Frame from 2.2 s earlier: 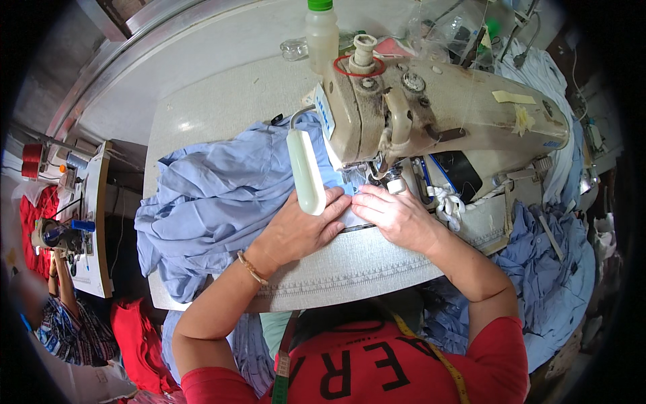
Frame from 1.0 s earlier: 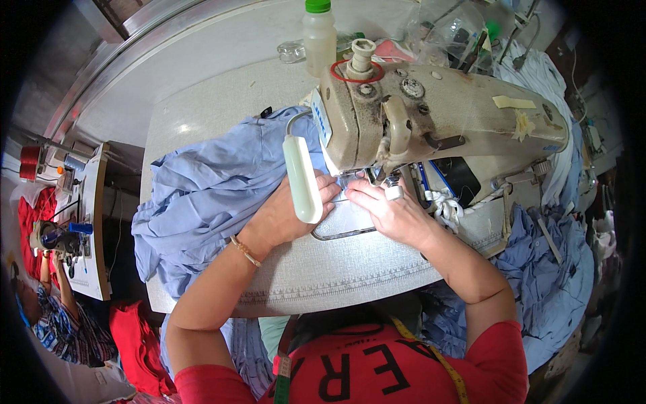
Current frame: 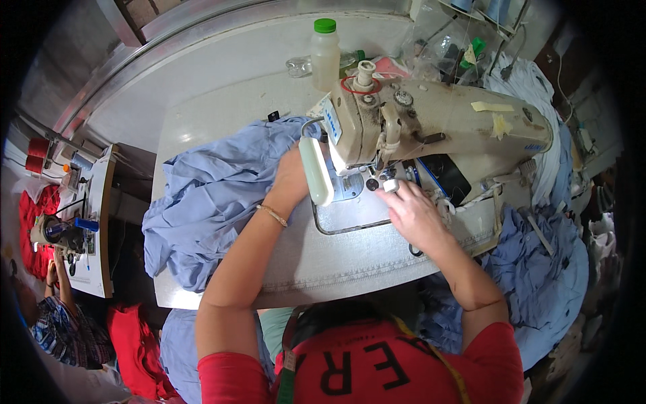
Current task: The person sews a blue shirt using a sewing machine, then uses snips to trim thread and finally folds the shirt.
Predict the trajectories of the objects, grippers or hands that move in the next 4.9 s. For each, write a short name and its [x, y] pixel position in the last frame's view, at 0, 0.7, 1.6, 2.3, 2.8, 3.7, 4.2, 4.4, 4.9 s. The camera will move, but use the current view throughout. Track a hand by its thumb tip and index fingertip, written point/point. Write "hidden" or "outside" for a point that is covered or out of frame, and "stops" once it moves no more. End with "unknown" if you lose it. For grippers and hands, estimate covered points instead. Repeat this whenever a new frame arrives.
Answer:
light blue button shirt: [220, 192] [217, 196] [214, 204] [208, 204] [212, 212] [244, 224] stops
blue-handled thread snips: [412, 174] [412, 174] [370, 193] [396, 190] [412, 187] [382, 206] [363, 222] [352, 214] [354, 213]
left hand: [320, 160]/[321, 153] [316, 177]/[311, 172] [319, 189]/[319, 184] [320, 192]/[320, 187] [326, 247]/[328, 242] [341, 204]/[335, 199] [328, 191]/[331, 197] [330, 194]/[333, 196] [332, 195]/[335, 195]
right hand: [393, 208]/[382, 193] [397, 205]/[388, 188] [383, 193]/[378, 181] [342, 198]/[352, 188] [405, 198]/[417, 180] [371, 212]/[377, 201] [349, 223]/[359, 206] [348, 220]/[360, 210] [348, 216]/[359, 211]

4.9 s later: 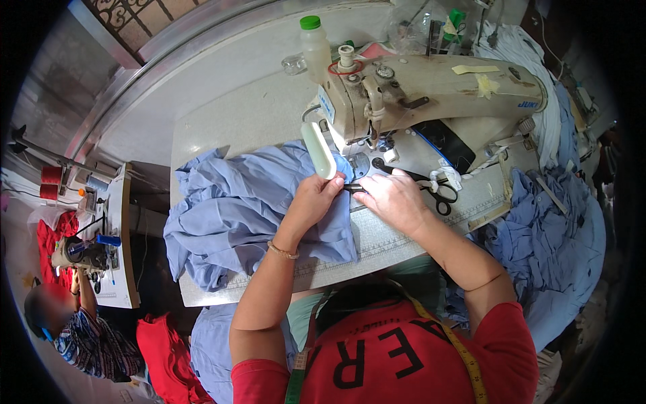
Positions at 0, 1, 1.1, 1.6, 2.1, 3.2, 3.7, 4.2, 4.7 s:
blue-handled thread snips: [358, 188] [382, 181] [382, 182] [380, 183] [379, 183] [377, 191] [352, 195] [351, 190] [353, 189]
pale green sewing lamp: [318, 150] [318, 150] [317, 151] [319, 130] [327, 113] stops
left hand: [340, 180]/[343, 180] [336, 175]/[342, 162] [315, 158]/[325, 154] [313, 120]/[319, 124] [324, 101]/[326, 116] [336, 191]/[333, 193] [321, 189]/[326, 193] [320, 195]/[319, 199] [324, 196]/[326, 199]
right hand: [358, 197]/[368, 191] [375, 192]/[382, 172] [374, 192]/[382, 172] [375, 192]/[383, 175] [374, 193]/[381, 177] [369, 203]/[375, 185] [351, 208]/[359, 194] [351, 203]/[362, 192] [352, 198]/[363, 191]

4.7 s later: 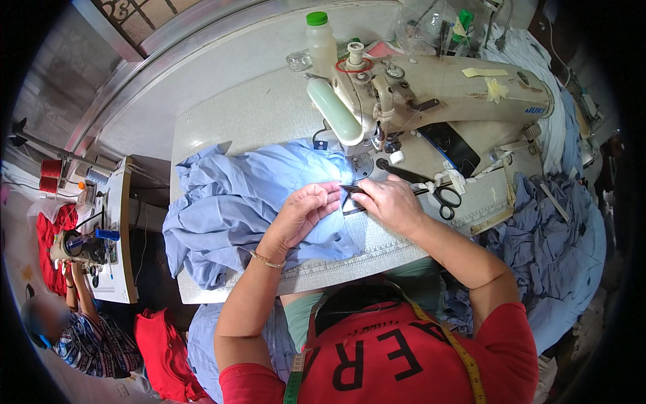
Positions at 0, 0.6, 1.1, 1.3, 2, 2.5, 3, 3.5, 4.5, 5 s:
light blue button shirt: [255, 209] [261, 210] [261, 210] [261, 210] [261, 210] [258, 208] [257, 208] [257, 209] [240, 210] [237, 211]
blue-handled thread snips: [356, 190] [372, 179] [371, 237] [382, 229] [416, 199] [427, 204] stops
knotted white fabric cord: [449, 180] [451, 181] [448, 182] [446, 202] [461, 188] [454, 205] stops
left hand: [326, 196]/[328, 199] [367, 304]/[372, 295] [348, 291]/[351, 280] [324, 280]/[326, 268] [321, 255]/[324, 247] [343, 177]/[340, 160] [331, 161]/[326, 145] [290, 222]/[287, 208] [280, 217]/[289, 223] [269, 217]/[279, 217]
right hand: [355, 199]/[366, 192] [366, 190]/[376, 178] [377, 244]/[360, 229] [404, 287]/[391, 280] [415, 212]/[413, 186] [364, 255]/[359, 242] [374, 246]/[370, 239] [369, 229]/[371, 221] [313, 238]/[310, 209] [300, 246]/[292, 213]

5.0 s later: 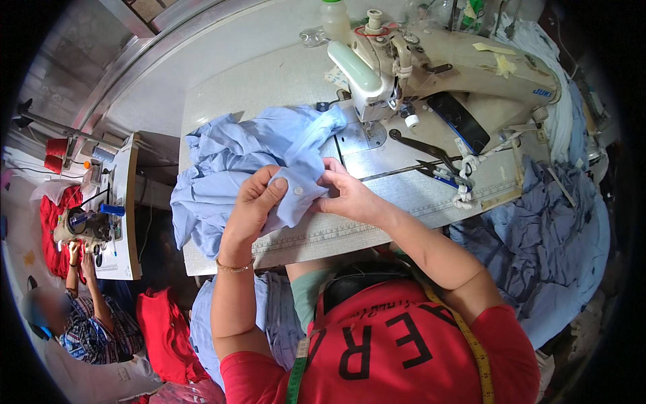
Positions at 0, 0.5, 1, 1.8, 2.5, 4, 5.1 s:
light blue button shirt: [249, 177] [262, 180] [269, 187] stops
left hand: [284, 180]/[293, 181] [285, 184]/[287, 182] [302, 225]/[298, 212] [266, 184]/[262, 183] [372, 172]/[371, 158] [308, 215]/[301, 212] [351, 170]/[352, 174]
right hand: [313, 212]/[306, 180] [358, 196]/[360, 185] [374, 215]/[372, 204] [350, 202]/[352, 194] [369, 198]/[363, 177] [370, 185]/[369, 192] [362, 168]/[362, 172]

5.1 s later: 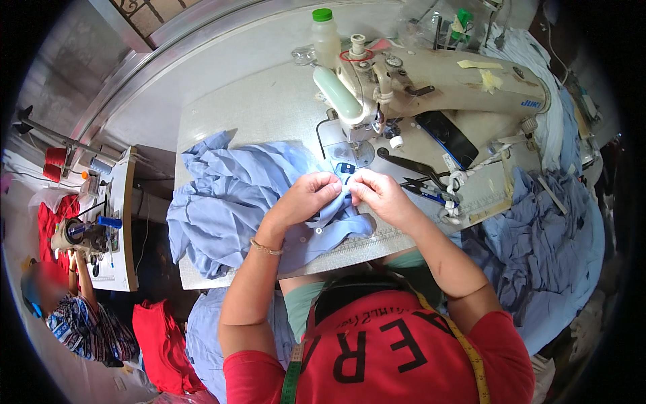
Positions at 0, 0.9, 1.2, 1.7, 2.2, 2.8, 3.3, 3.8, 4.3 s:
light blue button shirt: [257, 204] [234, 189] stops
left hand: [339, 188]/[341, 192] [306, 167]/[314, 168] [311, 172]/[318, 173] [314, 188]/[315, 174] [322, 188]/[317, 175] [318, 183]/[321, 181] [322, 187]/[322, 184] [321, 183]/[321, 184] [318, 180]/[320, 185]
right hand: [350, 187]/[350, 191] [334, 171]/[326, 159] [329, 171]/[323, 167] [331, 171]/[329, 172] [331, 172]/[328, 174] [331, 172]/[327, 178] stops

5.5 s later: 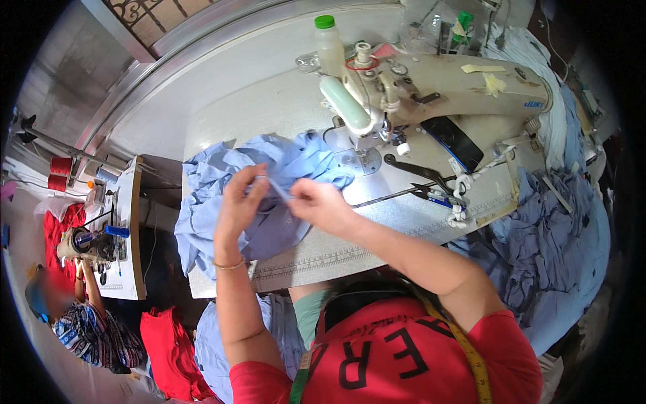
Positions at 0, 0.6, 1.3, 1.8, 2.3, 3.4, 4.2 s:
light blue button shirt: [252, 202] [265, 205] [269, 196] [261, 189] [259, 190] [252, 200] [262, 199]
left hand: [265, 185]/[264, 178] [361, 175]/[357, 171] [356, 170]/[353, 166] [356, 156]/[350, 137] [353, 155]/[348, 139] [354, 163]/[350, 155] [353, 157]/[351, 151]
right hand: [289, 204]/[291, 204] [374, 199]/[379, 199] [389, 201]/[376, 191] [387, 187]/[373, 176] [387, 186]/[373, 174] [528, 87]/[534, 71] [557, 97]/[559, 95]

